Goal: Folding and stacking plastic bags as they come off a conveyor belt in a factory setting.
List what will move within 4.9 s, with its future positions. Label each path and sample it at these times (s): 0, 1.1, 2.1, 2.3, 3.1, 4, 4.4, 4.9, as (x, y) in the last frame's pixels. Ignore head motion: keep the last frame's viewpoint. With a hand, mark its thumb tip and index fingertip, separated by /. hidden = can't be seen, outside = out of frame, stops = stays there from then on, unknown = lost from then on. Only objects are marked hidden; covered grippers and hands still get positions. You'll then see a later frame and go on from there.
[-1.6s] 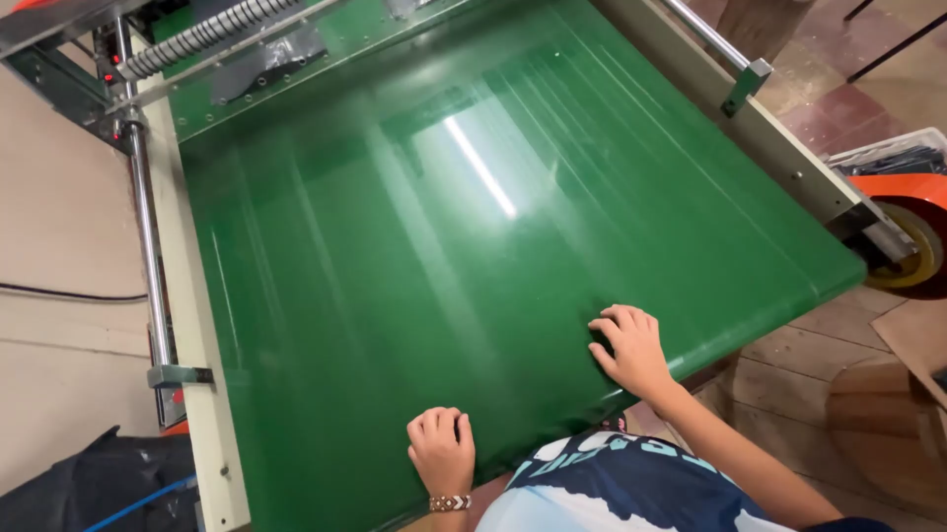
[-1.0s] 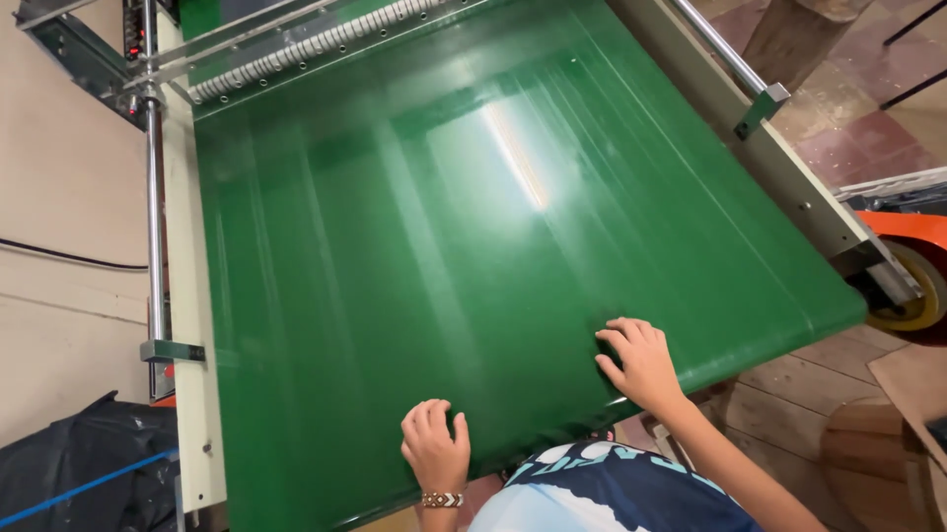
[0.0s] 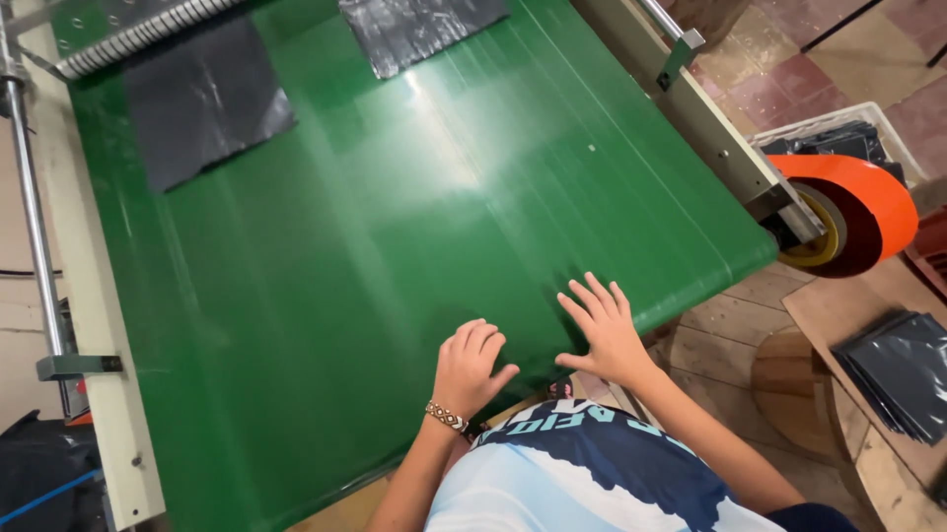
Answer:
dark gray plastic bag: (422, 27) (535, 194) (510, 159) (509, 159) (517, 159) (521, 153) (520, 151) (551, 179)
left hand: (519, 364)/(501, 340) (567, 383)/(558, 349) (423, 128)/(414, 137) (425, 119)/(414, 129) (437, 176)/(439, 172) (514, 197)/(478, 157) (481, 221)/(476, 225) (508, 185)/(507, 196)
right hand: (556, 362)/(557, 297) (656, 339)/(644, 279) (525, 75)/(528, 61) (521, 86)/(519, 54) (594, 160)/(586, 148) (520, 165)/(527, 119) (506, 233)/(483, 181) (567, 204)/(556, 214)

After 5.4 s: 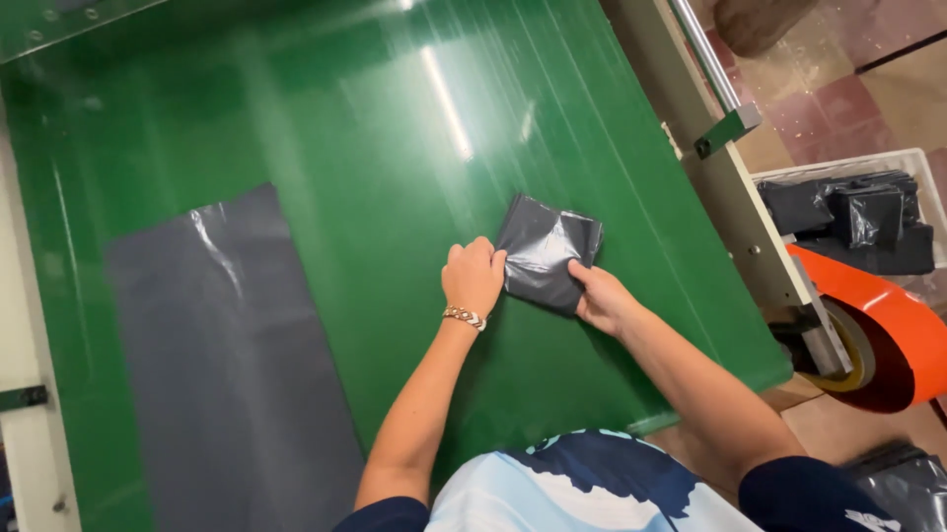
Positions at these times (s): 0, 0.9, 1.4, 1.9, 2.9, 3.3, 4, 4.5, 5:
dark gray plastic bag: (234, 377) (265, 356) (272, 338) (296, 263) (267, 268) (258, 304) (294, 310) (275, 348) (267, 339)
left hand: (505, 255)/(489, 263) outside (190, 527)/(187, 515) (41, 238)/(128, 241) (163, 375)/(167, 377) (157, 417)/(151, 425) (244, 359)/(216, 327) (75, 386)/(147, 369) (183, 441)/(177, 440)
right hand: (567, 261)/(560, 268) outside (366, 497)/(340, 471) (251, 209)/(268, 195) (311, 322)/(317, 303) (298, 333)/(299, 299) (274, 244)/(266, 201) (295, 363)/(269, 365) (301, 369)/(281, 360)

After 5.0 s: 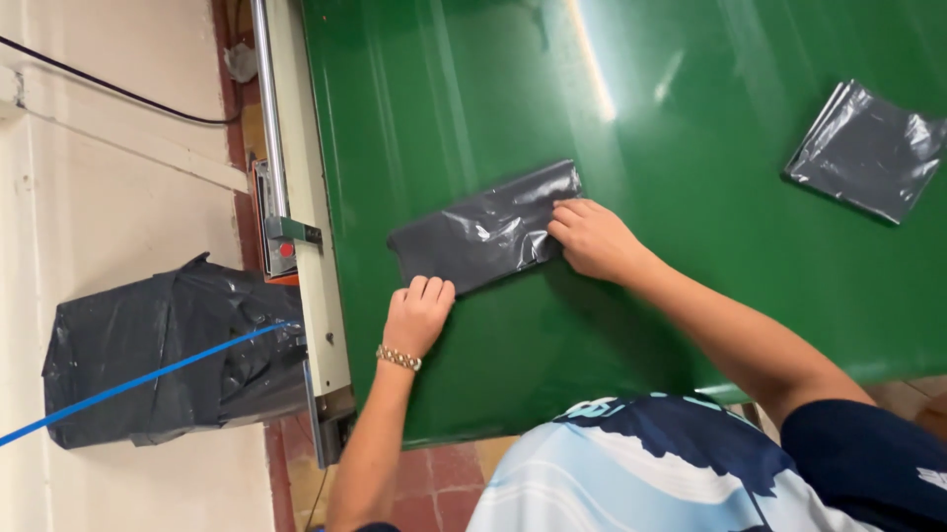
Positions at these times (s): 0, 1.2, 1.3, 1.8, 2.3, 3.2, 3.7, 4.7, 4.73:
dark gray plastic bag: (867, 151) (867, 151) (867, 151) (867, 151) (864, 146) outside outside hidden hidden
dark gray plastic bag: (485, 231) (546, 245) (545, 246) (796, 175) (848, 144) outside outside outside outside
left hand: (447, 293)/(444, 291) (522, 234)/(496, 231) (522, 234)/(508, 230) (761, 161)/(733, 157) (835, 122)/(803, 125) outside outside outside outside
right hand: (567, 243)/(552, 230) (566, 270)/(560, 265) (569, 271)/(563, 268) (876, 202)/(945, 164) (911, 165)/outside outside outside outside outside

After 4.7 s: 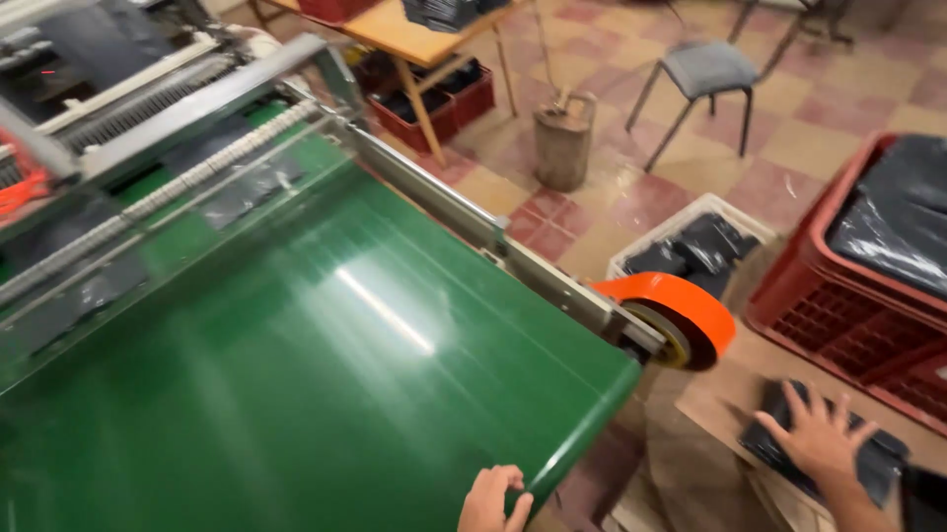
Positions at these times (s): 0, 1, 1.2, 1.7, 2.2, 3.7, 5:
dark gray plastic bag: (244, 185) (244, 185) (244, 185) (244, 185) (244, 185) (403, 401) (415, 418)
left hand: (525, 495)/(520, 481) outside outside outside outside (311, 408)/(314, 417) (324, 469)/(357, 452)
right hand: (757, 404)/(790, 379) outside/(360, 501) outside/(363, 503) outside outside/(440, 519) (402, 318)/(395, 308) (475, 392)/(467, 392)

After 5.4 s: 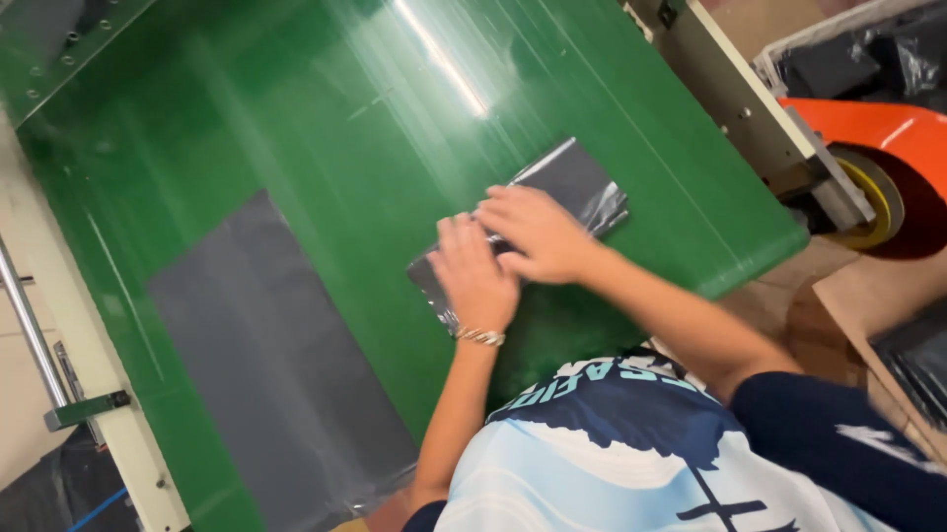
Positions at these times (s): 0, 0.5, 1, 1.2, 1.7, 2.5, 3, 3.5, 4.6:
dark gray plastic bag: (518, 229) (507, 238) (525, 252) (543, 237) (549, 222) (547, 215) stops
dark gray plastic bag: (281, 366) (281, 366) (281, 366) (281, 366) (281, 366) (282, 363) (292, 327) (319, 273) (307, 306)
left hand: (508, 252)/(476, 224) (492, 326)/(471, 299) (511, 238)/(522, 270) (499, 220)/(505, 221) (508, 209)/(485, 220) (376, 521)/(317, 488) (172, 407)/(253, 410) (184, 291)/(171, 287) (192, 358)/(184, 349)
right hand: (492, 258)/(473, 216) (536, 217)/(526, 167) (550, 316)/(531, 305) (582, 243)/(570, 242) (616, 231)/(612, 224) (385, 495)/(361, 498) (300, 366)/(301, 367) (256, 202)/(260, 198) (325, 322)/(299, 328)

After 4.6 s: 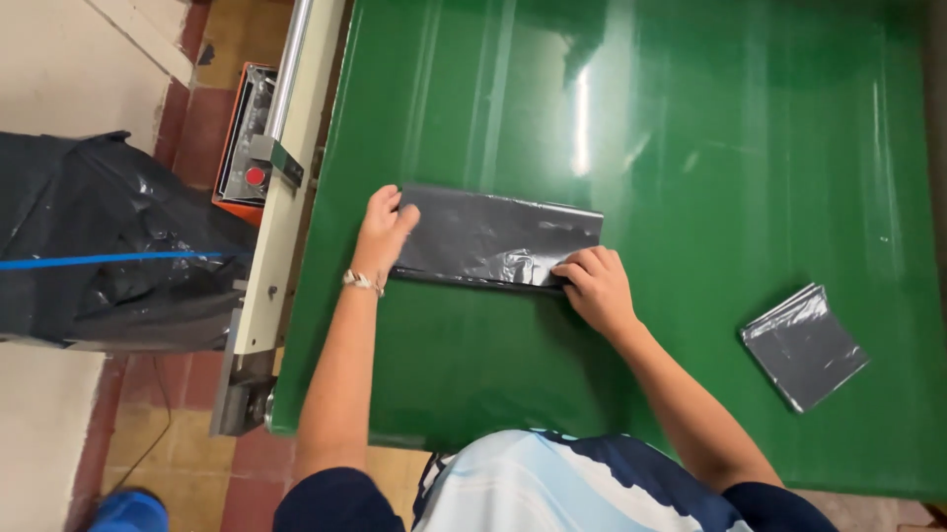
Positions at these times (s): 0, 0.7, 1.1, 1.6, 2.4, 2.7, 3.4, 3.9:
dark gray plastic bag: (803, 347) (803, 347) (803, 347) (803, 347) (811, 348) (782, 337) outside outside
dark gray plastic bag: (496, 239) (514, 261) (543, 277) (539, 267) (788, 332) (759, 324) outside outside
left hand: (416, 209)/(393, 189) (468, 325)/(462, 331) (507, 229)/(511, 280) (532, 256)/(525, 245) (814, 317)/(786, 306) (788, 315)/(776, 289) outside (891, 514)/(901, 499)
right hand: (567, 282)/(556, 271) (496, 339)/(481, 304) (556, 328)/(544, 327) (564, 288)/(555, 296) (855, 371)/(905, 365) (817, 362)/(858, 356) outside outside

